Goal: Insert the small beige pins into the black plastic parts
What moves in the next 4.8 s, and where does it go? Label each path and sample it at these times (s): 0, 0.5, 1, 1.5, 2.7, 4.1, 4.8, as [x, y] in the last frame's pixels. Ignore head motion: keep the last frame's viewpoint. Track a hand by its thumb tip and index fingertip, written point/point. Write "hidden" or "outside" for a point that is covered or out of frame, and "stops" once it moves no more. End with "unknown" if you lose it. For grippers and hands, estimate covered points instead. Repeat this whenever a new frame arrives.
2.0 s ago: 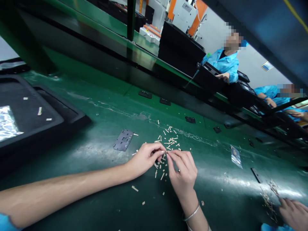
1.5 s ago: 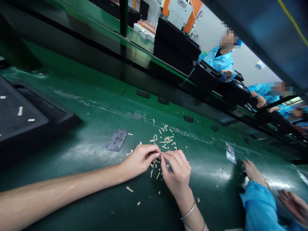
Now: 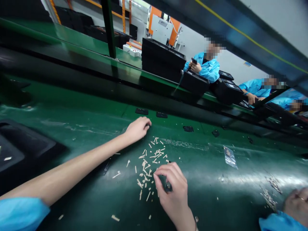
black plastic plate: [141, 111] [145, 111] [140, 177] [140, 183] [137, 181] [137, 182] [141, 184]
small beige-backed pin: [154, 173] [154, 171] [155, 166] [155, 169] [154, 171] [154, 171] hidden
left hand: [148, 127]/[151, 127] [145, 114]/[142, 111] [150, 172]/[141, 166] [149, 179]/[144, 178] [147, 179]/[143, 181] [147, 180]/[145, 180] [151, 185]/[149, 172]
right hand: [159, 176]/[156, 178] [160, 174]/[156, 176] [160, 167]/[161, 169] [157, 171]/[157, 175] [155, 172]/[156, 175] [155, 171]/[157, 173] [156, 176]/[161, 177]

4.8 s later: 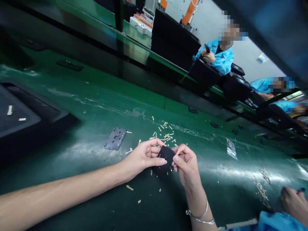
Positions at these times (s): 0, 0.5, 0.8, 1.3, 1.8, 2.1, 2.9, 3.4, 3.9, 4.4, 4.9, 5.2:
black plastic plate: [166, 158] [163, 153] [162, 152] [162, 152] [162, 148] [162, 150] [161, 157] [163, 169] [164, 165] [154, 128] [163, 102] [163, 102]
left hand: [170, 162]/[165, 151] [164, 161]/[170, 142] [162, 157]/[173, 144] [162, 160]/[172, 144] [156, 152]/[168, 139] [157, 156]/[170, 146] [162, 160]/[174, 145] [165, 172]/[180, 157] [163, 168]/[181, 153] [156, 123]/[157, 130] [156, 100]/[156, 94] [155, 132]/[160, 133]
right hand: [173, 155]/[176, 157] [170, 158]/[172, 159] [172, 157]/[172, 163] [167, 160]/[171, 155] [172, 152]/[171, 152] [171, 153]/[169, 157] [176, 159]/[178, 160] [181, 182]/[179, 170] [182, 163]/[177, 165] [174, 149]/[172, 155] [169, 169]/[165, 170] [168, 174]/[163, 178]

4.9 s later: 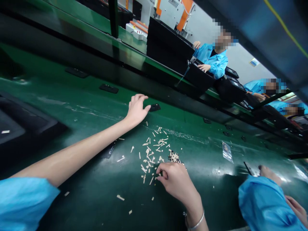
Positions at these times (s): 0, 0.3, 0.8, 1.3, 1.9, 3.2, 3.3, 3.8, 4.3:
black plastic plate: [109, 89] [109, 89] [109, 89] [109, 89] [109, 89] [109, 89] [109, 89] [109, 89] [142, 98]
small beige-backed pin: hidden [153, 182] [152, 161] [155, 158] [155, 158] [153, 158] [152, 155] [151, 166] [155, 161]
left hand: [150, 105]/[149, 99] [147, 138]/[152, 139] [156, 157]/[150, 165] [151, 160]/[153, 166] [153, 159]/[153, 163] [150, 157]/[151, 163] [152, 155]/[150, 159] [152, 165]/[146, 168] [145, 102]/[147, 98]
right hand: [163, 176]/[158, 176] [161, 181]/[156, 185] [158, 163]/[153, 165] [159, 162]/[155, 161] [165, 158]/[161, 158] [160, 160]/[156, 160] [167, 157]/[162, 156] [156, 168]/[152, 169] [160, 164]/[157, 167]

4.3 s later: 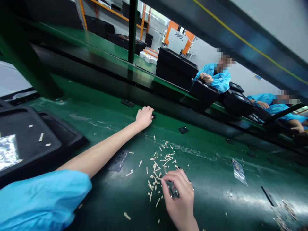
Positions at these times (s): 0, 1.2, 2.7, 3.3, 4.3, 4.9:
black plastic plate: [151, 116] [159, 195] [150, 193] [150, 191] [158, 193] [156, 194]
left hand: [152, 117]/[155, 114] [161, 189]/[158, 182] [159, 188]/[158, 184] [158, 188]/[158, 185] [161, 194]/[167, 170] [155, 184]/[168, 173]
right hand: [166, 181]/[164, 184] [170, 180]/[170, 184] [167, 179]/[168, 181] [166, 178]/[167, 181] [165, 187]/[169, 190] [166, 194]/[168, 190]

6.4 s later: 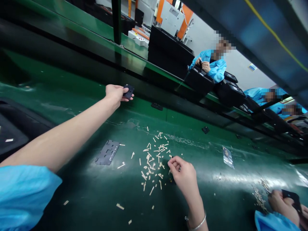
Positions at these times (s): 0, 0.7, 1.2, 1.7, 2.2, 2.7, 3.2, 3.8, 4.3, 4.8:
small beige-backed pin: hidden [161, 170] [151, 166] [162, 164] [150, 170] [149, 170] [151, 168] [148, 170] [148, 172] [146, 169]
right hand: [171, 164]/[169, 167] [165, 173]/[163, 176] [154, 170]/[152, 166] [165, 165]/[164, 170] [153, 171]/[152, 174] [153, 172]/[149, 173] [162, 165]/[158, 164] [152, 175]/[147, 175] [160, 169]/[155, 168] [159, 180]/[154, 182]

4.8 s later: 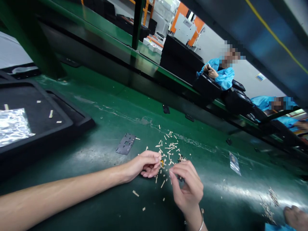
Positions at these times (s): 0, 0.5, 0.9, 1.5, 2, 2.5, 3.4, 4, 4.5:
dark gray plastic plate: [126, 144] [126, 144] [126, 144] [122, 154] [168, 160] [165, 166] stops
small beige-backed pin: [162, 162] [161, 171] [161, 172] [166, 167] [174, 163] [173, 161] stops
left hand: [163, 160]/[156, 167] [158, 170]/[153, 173] [159, 172]/[155, 176] [123, 148]/[133, 143] [170, 165]/[167, 153] [167, 171]/[169, 158] [165, 173]/[170, 161] stops
right hand: [173, 172]/[170, 173] [167, 174]/[164, 173] [166, 175]/[163, 175] [169, 170]/[169, 174] [175, 164]/[175, 167] [175, 162]/[177, 166] [173, 163]/[174, 164] [174, 162]/[174, 164] [176, 160]/[176, 162]

